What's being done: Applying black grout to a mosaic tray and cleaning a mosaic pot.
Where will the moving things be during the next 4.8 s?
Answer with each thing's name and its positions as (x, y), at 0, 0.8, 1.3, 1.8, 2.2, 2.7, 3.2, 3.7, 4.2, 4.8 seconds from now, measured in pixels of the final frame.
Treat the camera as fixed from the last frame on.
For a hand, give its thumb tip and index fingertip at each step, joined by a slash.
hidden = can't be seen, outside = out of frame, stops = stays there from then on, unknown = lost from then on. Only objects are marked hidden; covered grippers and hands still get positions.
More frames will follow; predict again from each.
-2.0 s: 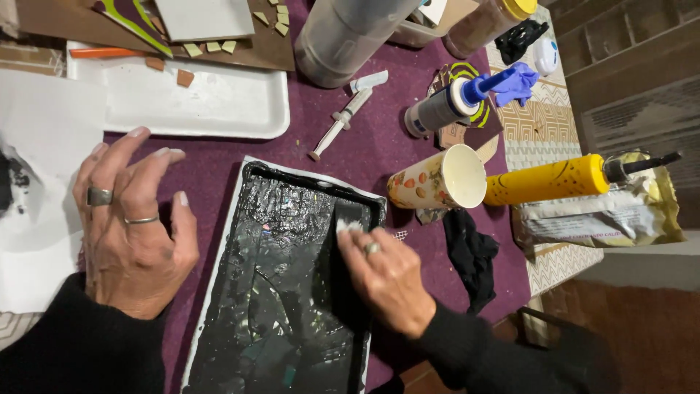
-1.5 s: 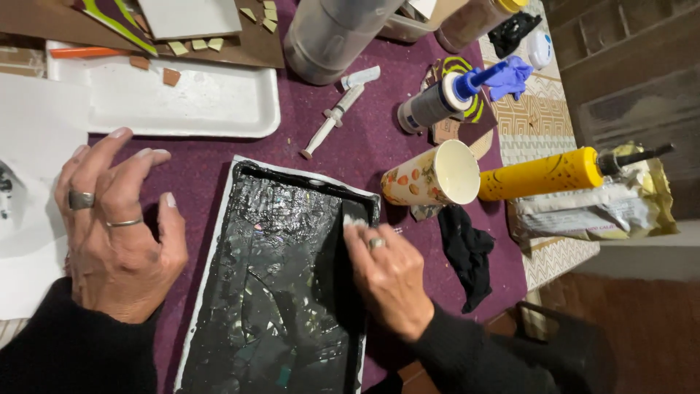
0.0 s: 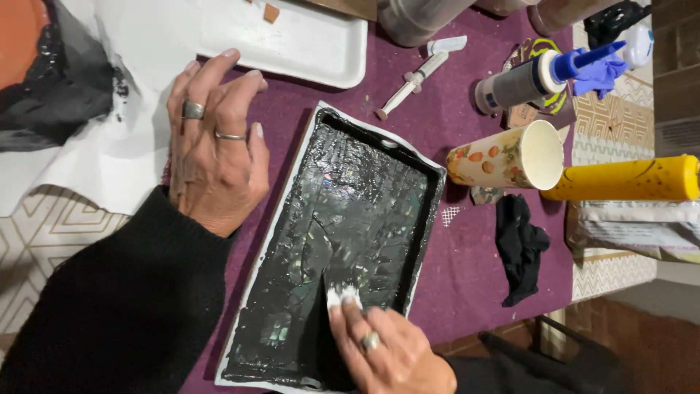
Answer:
small white scraper card: (341, 290) (343, 185) (344, 182) (317, 234) (319, 164) (287, 291) (277, 320) (309, 333) (299, 343) (269, 360)
left hand: (245, 123)/(256, 81) (241, 118)/(248, 74) (241, 115)/(251, 76) (239, 118)/(249, 77) (242, 114)/(246, 76) (238, 120)/(248, 80) (235, 115)/(242, 70) (236, 114)/(245, 71) (238, 108)/(237, 73) (238, 112)/(242, 69)
right hand: (350, 322)/(334, 306) (350, 202)/(341, 186) (349, 201)/(339, 185) (323, 254)/(313, 249) (320, 191)/(309, 174) (300, 324)/(275, 312) (308, 337)/(290, 339) (353, 349)/(339, 354) (354, 373)/(349, 371) (316, 390)/(322, 384)

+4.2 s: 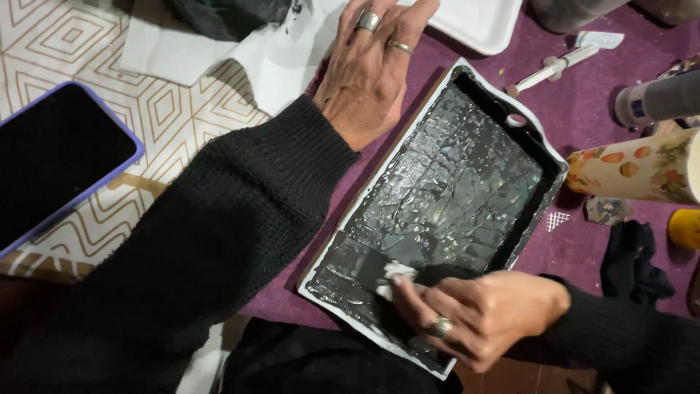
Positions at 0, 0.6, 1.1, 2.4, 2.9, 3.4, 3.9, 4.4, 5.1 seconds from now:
small white scraper card: (388, 275) (362, 275) (383, 233) (452, 268) (469, 267) (480, 270) (448, 292) (416, 303) (413, 280)
left hand: (401, 46)/outside (401, 49)/outside (415, 50)/(455, 19) (395, 53)/(447, 8) unknown
right hand: (436, 319)/(431, 315) (400, 316)/(406, 314) (413, 266)/(387, 255) (478, 278)/(470, 266) (491, 279)/(486, 270) (508, 279)/(508, 274) (493, 301)/(492, 298) (450, 306)/(454, 307) (445, 290)/(468, 291)

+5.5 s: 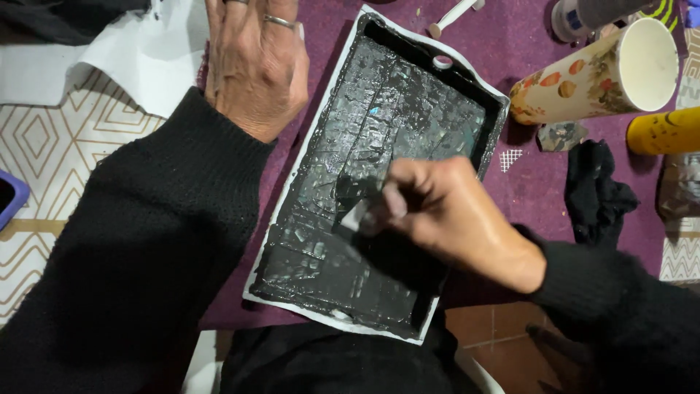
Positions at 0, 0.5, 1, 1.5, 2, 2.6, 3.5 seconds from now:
small white scraper card: (353, 216) (377, 159) (392, 180) (439, 100) (412, 175) (381, 230) (446, 165)
left hand: (289, 19)/outside (281, 2)/outside (268, 6)/outside (273, 0)/outside outside (264, 2)/outside outside
right hand: (397, 222)/(405, 221) (408, 155)/(423, 154) (395, 230)/(399, 231) (448, 128)/(448, 135) (431, 208)/(437, 225) (400, 264)/(406, 265) (473, 166)/(471, 146)

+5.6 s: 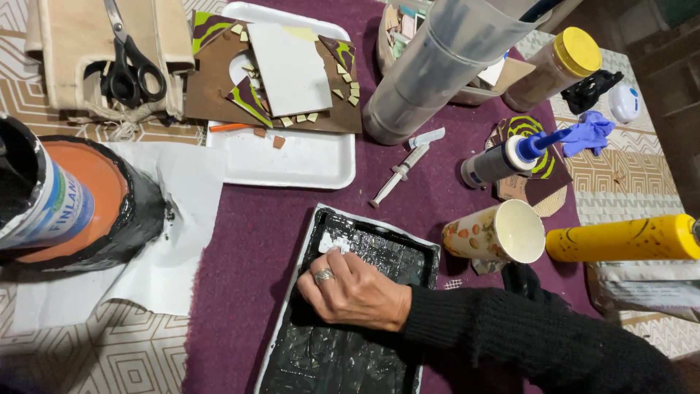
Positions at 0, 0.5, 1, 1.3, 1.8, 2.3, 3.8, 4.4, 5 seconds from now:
small white scraper card: (335, 240) (333, 244) (344, 286) (381, 267) (371, 310) (367, 326) (436, 353) (447, 371) (475, 354)
plastic tub of black grout with stirrer: (33, 192) (33, 192) (33, 192) (33, 192) (33, 192) (33, 192) outside (299, 210) (423, 189)
right hand: (317, 270)/(323, 276) (314, 276)/(324, 280) (357, 302)/(361, 305) (405, 255)/(429, 250) (387, 295)/(404, 284) (380, 310)/(407, 294) (466, 358)/(501, 369) (469, 380)/(495, 392) (499, 366)/(525, 381)

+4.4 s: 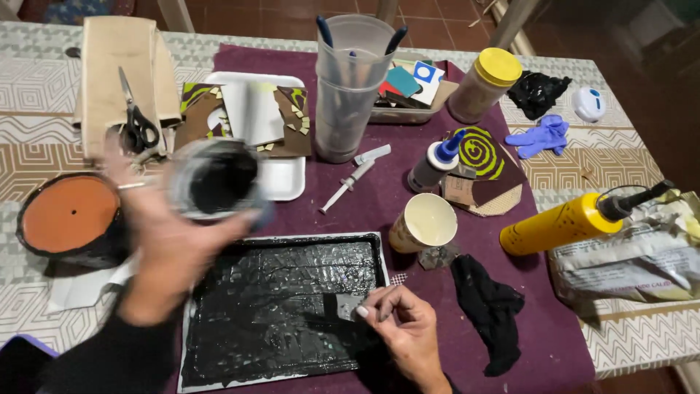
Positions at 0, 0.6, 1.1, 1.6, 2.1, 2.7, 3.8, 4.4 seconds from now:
small white scraper card: (345, 306) (374, 296) (374, 302) (357, 304) (376, 287) (346, 286) (335, 300) (360, 283)
plastic tub of black grout with stirrer: (219, 186) (362, 182) (364, 194) stops
left hand: (252, 206)/(162, 145) (369, 208)/(335, 131) (343, 238)/(323, 151) outside (74, 343)/(83, 316) (71, 299)/(85, 297) (86, 346)/(90, 333) (85, 331)/(92, 332)
right hand: (365, 315)/(383, 322) (396, 306)/(416, 317) (397, 308)/(398, 284) (383, 306)/(386, 297) (398, 289)/(401, 282) (370, 291)/(369, 282) (352, 303)/(350, 294) (384, 291)/(381, 278)

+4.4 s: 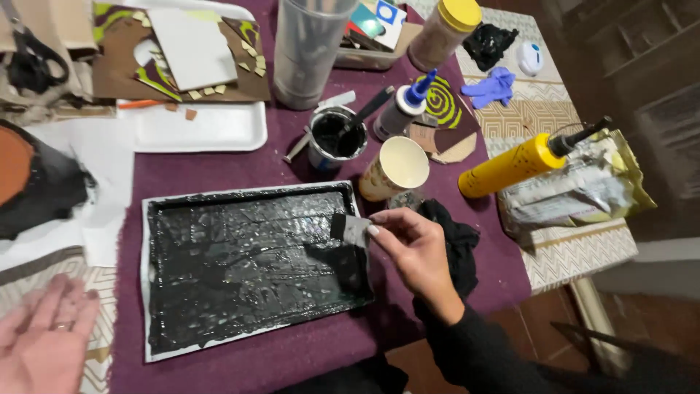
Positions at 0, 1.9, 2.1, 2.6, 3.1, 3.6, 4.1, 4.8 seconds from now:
small white scraper card: (350, 230) (420, 211) stops
terracotta pot coated in black grout: (31, 181) (31, 181) (31, 181) (31, 181) (18, 176) outside outside outside
white paper sheet: (87, 208) (87, 208) (87, 208) (91, 214) (82, 218) (71, 210) (54, 207) (45, 205)
left hand: (15, 310)/(24, 310) (1, 314)/(17, 295) outside outside outside outside outside (1, 238)/outside
right hand: (376, 235)/(372, 223) (439, 253)/(444, 237) (343, 274)/(324, 253) (159, 165)/(147, 165) (131, 156)/(141, 156) (112, 149)/(120, 161) (108, 154)/(120, 161) (69, 146)/(56, 151)

